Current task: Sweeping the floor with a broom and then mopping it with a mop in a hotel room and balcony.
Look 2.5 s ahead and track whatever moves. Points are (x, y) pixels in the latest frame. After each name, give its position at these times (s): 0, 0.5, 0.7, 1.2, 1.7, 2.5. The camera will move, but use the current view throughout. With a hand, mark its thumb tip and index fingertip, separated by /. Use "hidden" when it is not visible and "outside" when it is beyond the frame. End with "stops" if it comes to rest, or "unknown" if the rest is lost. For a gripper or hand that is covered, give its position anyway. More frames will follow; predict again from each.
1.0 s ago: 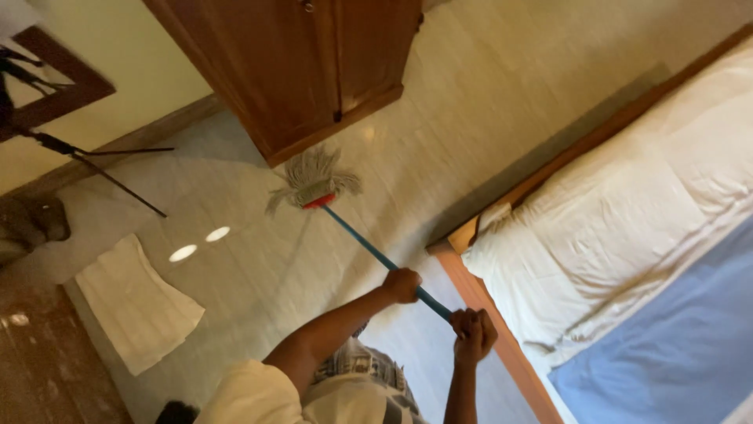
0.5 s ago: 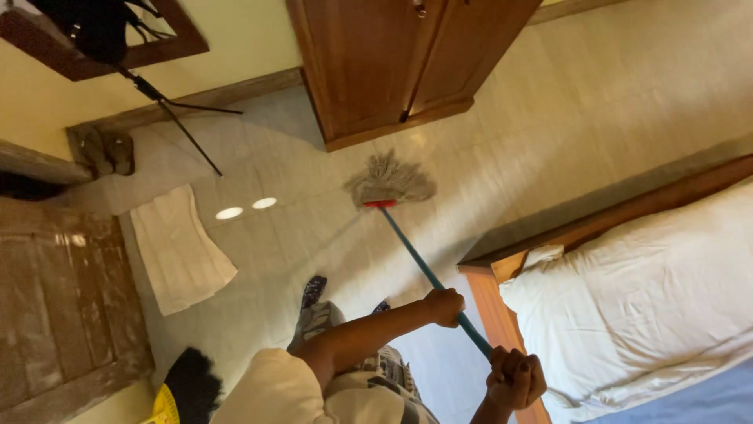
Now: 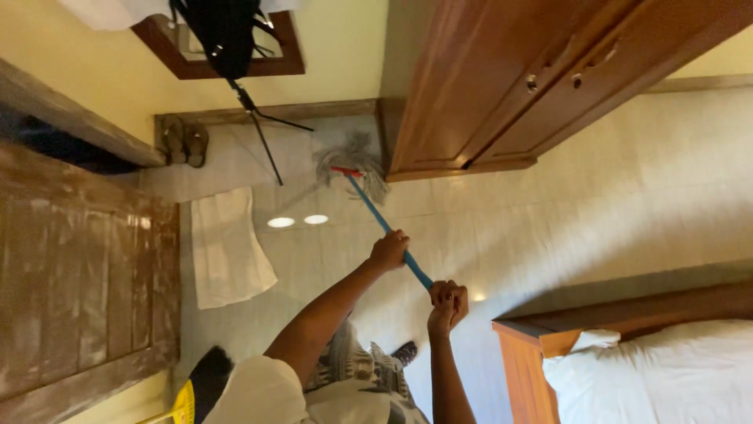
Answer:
string mop with blue handle: (374, 212) (342, 199) (318, 202) (315, 215) (267, 252) (389, 257)
left hand: (405, 257)/(405, 249) (398, 248)/(393, 236) (391, 251)/(377, 240) (387, 270)/(375, 268) (350, 279)/(348, 274) (425, 323)/(415, 322)
right hand: (451, 290)/(449, 298) (424, 258)/(426, 266) (407, 267)/(405, 267) (397, 291)/(392, 297) (370, 271)/(365, 287) (426, 353)/(412, 364)

